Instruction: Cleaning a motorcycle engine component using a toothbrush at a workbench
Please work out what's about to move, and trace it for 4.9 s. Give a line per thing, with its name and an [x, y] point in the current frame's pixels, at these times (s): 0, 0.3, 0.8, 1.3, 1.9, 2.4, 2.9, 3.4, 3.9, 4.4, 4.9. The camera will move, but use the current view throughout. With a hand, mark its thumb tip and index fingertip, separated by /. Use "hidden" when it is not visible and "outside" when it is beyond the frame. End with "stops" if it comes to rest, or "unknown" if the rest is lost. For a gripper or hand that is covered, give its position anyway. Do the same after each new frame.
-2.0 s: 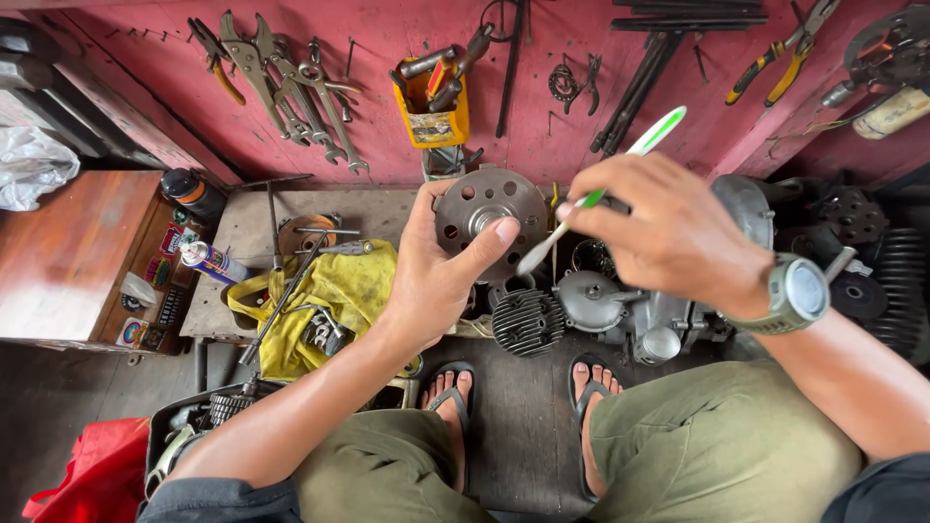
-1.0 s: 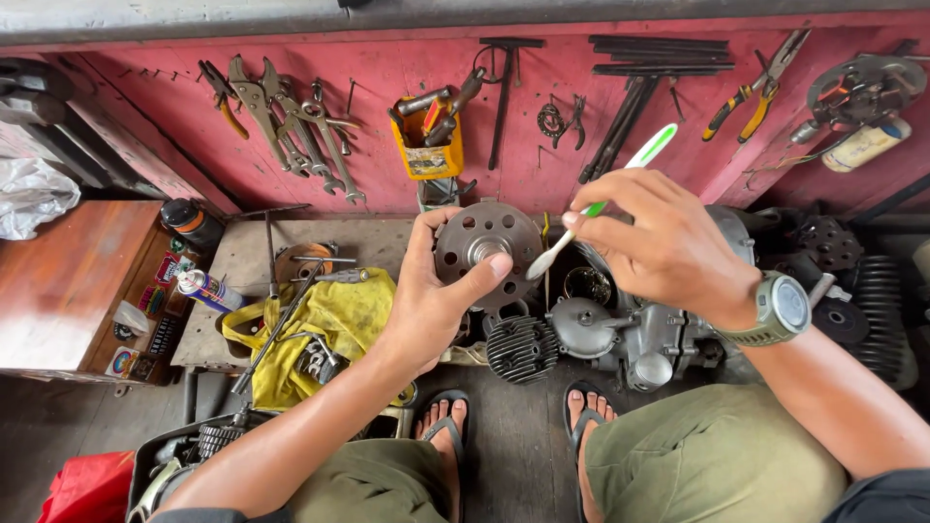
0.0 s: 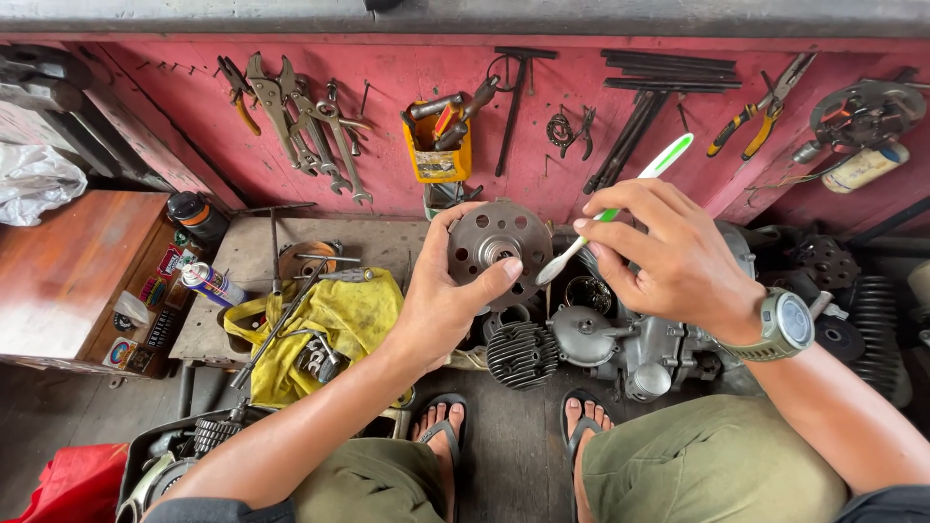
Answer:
white and green toothbrush: [612, 211] [614, 209] [610, 211] [602, 219] [601, 220] [592, 231] [599, 226] [606, 217] [604, 218] [648, 195] [613, 210]
right hand: [595, 234]/[582, 228] [595, 233]/[584, 227] [592, 232]/[582, 233] [584, 245]/[575, 244] [583, 246]/[574, 242] [585, 254]/[564, 255] [586, 251]/[574, 253] [592, 241]/[580, 242] [591, 243]/[575, 244] [621, 212]/[615, 217] [591, 234]/[586, 237]

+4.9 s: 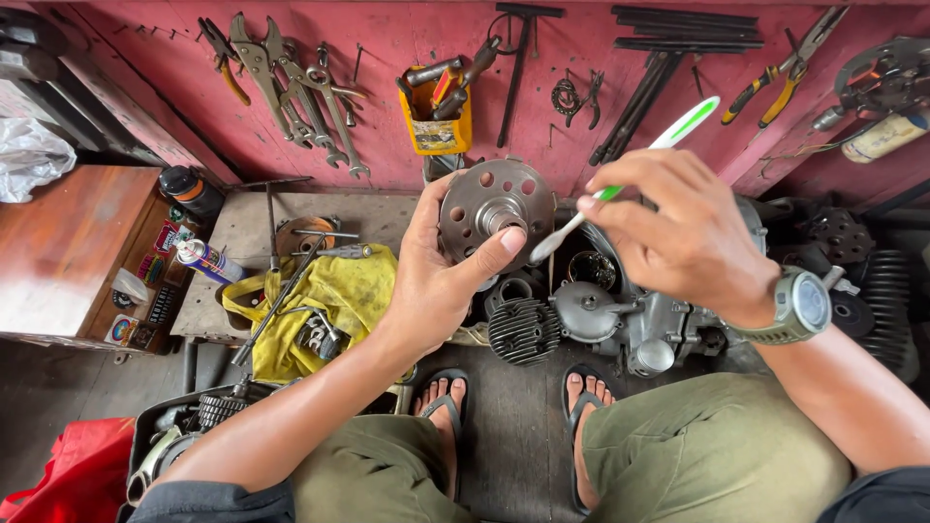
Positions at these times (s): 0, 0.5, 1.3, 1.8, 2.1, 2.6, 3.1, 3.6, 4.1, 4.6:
white and green toothbrush: [622, 182] [609, 205] [599, 207] [589, 218] [594, 213] [591, 219] [603, 211] [603, 208] [613, 200] [589, 228]
left hand: [517, 236]/[487, 182] [511, 231]/[476, 184] [504, 227]/[462, 195] [507, 228]/[462, 199] [508, 229]/[464, 198] [507, 230]/[463, 197] [506, 229]/[465, 198] [509, 231]/[467, 198] [509, 230]/[465, 197] [509, 229]/[459, 197]
right hand: [597, 208]/[592, 211] [579, 226]/[570, 223] [579, 229]/[566, 222] [572, 239]/[555, 232] [570, 236]/[562, 233] [571, 241]/[558, 234] [571, 234]/[571, 233] [574, 233]/[573, 231] [586, 214]/[580, 221] [576, 239]/[554, 237]

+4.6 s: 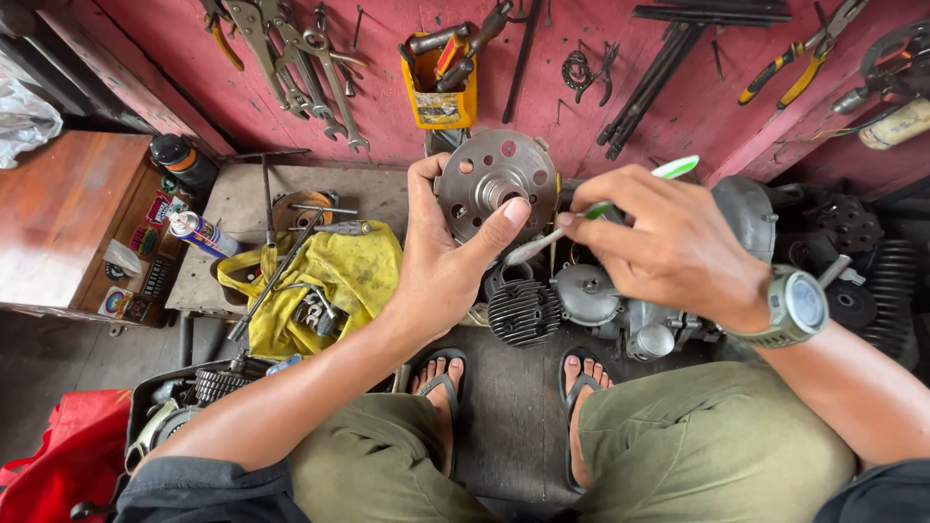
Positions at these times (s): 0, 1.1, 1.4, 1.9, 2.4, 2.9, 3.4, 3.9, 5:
round perforated metal disc with central shaft: [498, 190] [509, 208] [515, 214] [506, 200] [517, 213] [510, 210] [520, 217] [525, 230] [544, 246]
white and green toothbrush: [600, 211] [622, 227] [625, 228] [624, 230] [620, 235] [626, 227] [664, 192] [641, 206] [678, 185]
left hand: [517, 210]/[465, 175] [532, 231]/[487, 193] [537, 238]/[493, 198] [525, 224]/[478, 182] [537, 237]/[491, 193] [529, 235]/[480, 189] [539, 242]/[492, 192] [544, 252]/[500, 201] [557, 280]/[521, 218]
right hand: [586, 222]/[563, 219] [601, 223]/[609, 217] [599, 223]/[608, 216] [601, 223]/[613, 218] [598, 229]/[612, 220] [604, 219]/[620, 215] [639, 173]/[648, 171] [610, 199]/[616, 211] [646, 175]/[643, 173]

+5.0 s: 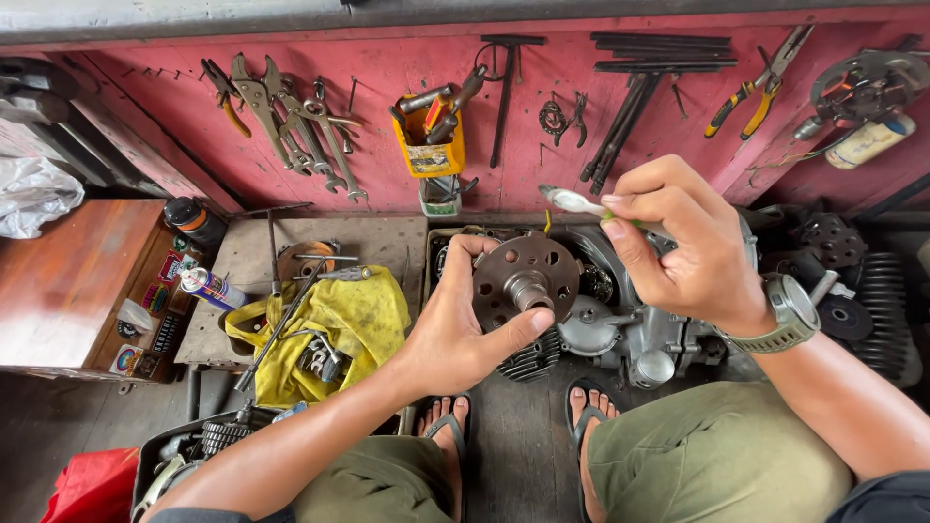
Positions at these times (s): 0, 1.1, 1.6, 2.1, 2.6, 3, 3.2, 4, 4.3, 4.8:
round perforated metal disc with central shaft: [525, 283] [513, 283] [519, 282] [508, 273] [516, 281] [520, 285] [500, 270] [516, 273] [509, 263] [506, 262]
white and green toothbrush: [639, 221] [614, 246] [623, 234] [613, 240] [612, 243] [610, 241] [620, 231] stops
left hand: [538, 314]/[503, 258] [534, 314]/[510, 240] [534, 310]/[501, 255] [525, 299]/[485, 242] [533, 310]/[496, 254] [537, 312]/[502, 250] [518, 294]/[482, 233] [534, 305]/[506, 230] [527, 291]/[498, 219] [525, 295]/[490, 218]
right hand: [610, 214]/[608, 212] [585, 245]/[589, 254] [594, 236]/[590, 227] [584, 242]/[594, 250] [584, 242]/[593, 253] [584, 239]/[592, 249] [590, 229]/[600, 239] [588, 229]/[595, 237] [588, 226]/[592, 231] [588, 225]/[591, 228]

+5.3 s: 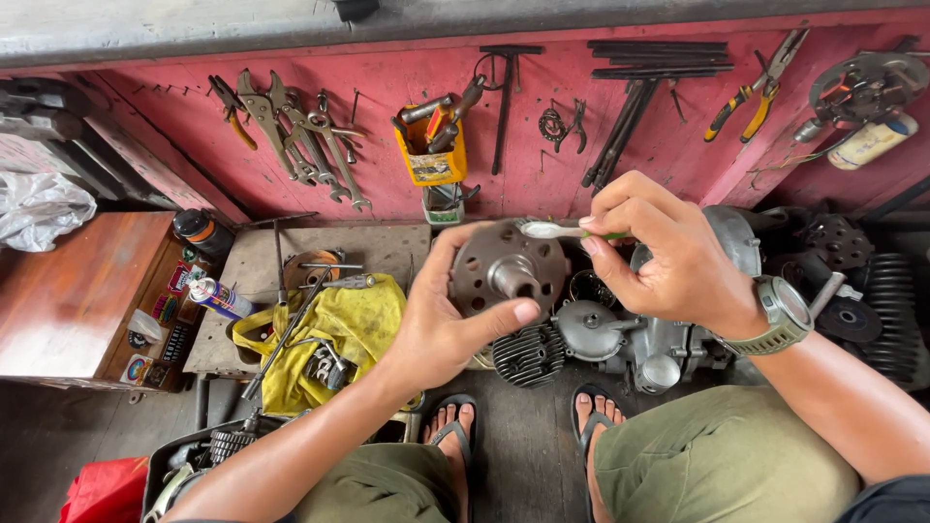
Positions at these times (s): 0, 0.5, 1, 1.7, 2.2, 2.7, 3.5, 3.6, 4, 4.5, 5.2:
round perforated metal disc with central shaft: [509, 273] [498, 261] [509, 273] [498, 261] [502, 264] [495, 260] [504, 265] [504, 267] [504, 267] stops
white and green toothbrush: [619, 234] [617, 237] [604, 243] [613, 242] [608, 245] [614, 241] [610, 243] [611, 241] [613, 238] [629, 200] [610, 224]
left hand: [532, 308]/[497, 226] [518, 292]/[495, 222] [523, 299]/[497, 230] [508, 282]/[483, 226] [517, 293]/[490, 226] [506, 282]/[477, 219] [514, 290]/[490, 226] [515, 291]/[490, 228] [526, 291]/[508, 237] [534, 300]/[520, 240] [524, 299]/[510, 237]
right hand: [590, 232]/[594, 232] [585, 235]/[591, 232] [568, 245]/[571, 238] [578, 239]/[586, 238] [577, 242]/[584, 246] [584, 238]/[589, 241] [582, 242]/[589, 245] [583, 238]/[591, 242] [584, 237]/[592, 245] [608, 200]/[618, 201] [580, 233]/[585, 236]

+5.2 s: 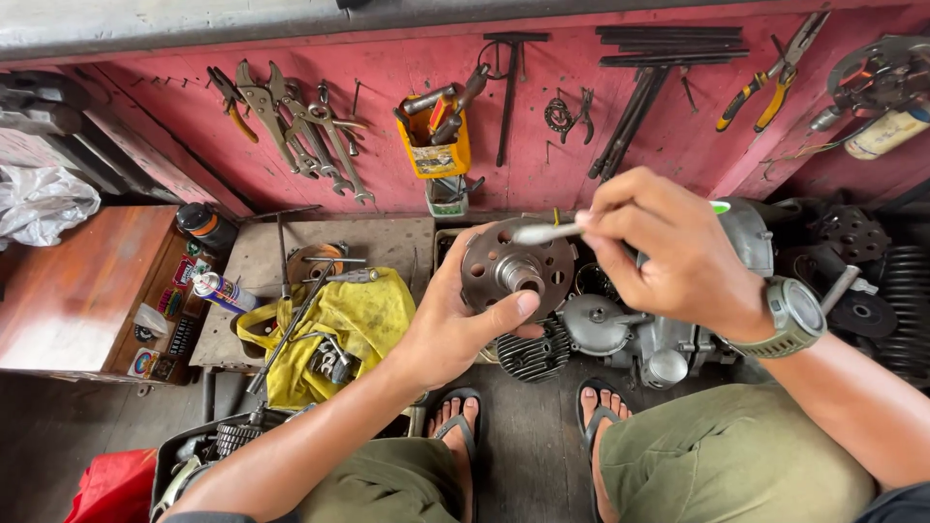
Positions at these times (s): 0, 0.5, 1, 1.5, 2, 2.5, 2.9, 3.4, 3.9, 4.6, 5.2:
round perforated metal disc with central shaft: [516, 270] [512, 269] [520, 271] [518, 272] [512, 268] [520, 279] [529, 290] stops
white and green toothbrush: [620, 222] [634, 213] [654, 204] [644, 216] [650, 211] [653, 211] [650, 218] [617, 237] [653, 216] [644, 218] [623, 234]
left hand: [531, 300]/[516, 235] [527, 299]/[510, 230] [531, 298]/[507, 250] [535, 306]/[513, 253] [523, 290]/[510, 235] [539, 306]/[521, 255] [550, 321]/[536, 266] [558, 331]/[543, 273] [557, 334]/[545, 273] [555, 322]/[537, 265] [554, 325]/[525, 253]
right hand: [589, 232]/[594, 235] [601, 218]/[605, 223] [630, 204]/[634, 206] [609, 222]/[608, 224] [621, 218]/[617, 213] [626, 214]/[625, 216] [614, 228]/[616, 230] [581, 248]/[583, 248] [619, 222]/[620, 223] [615, 225]/[612, 221] [585, 247]/[595, 253]

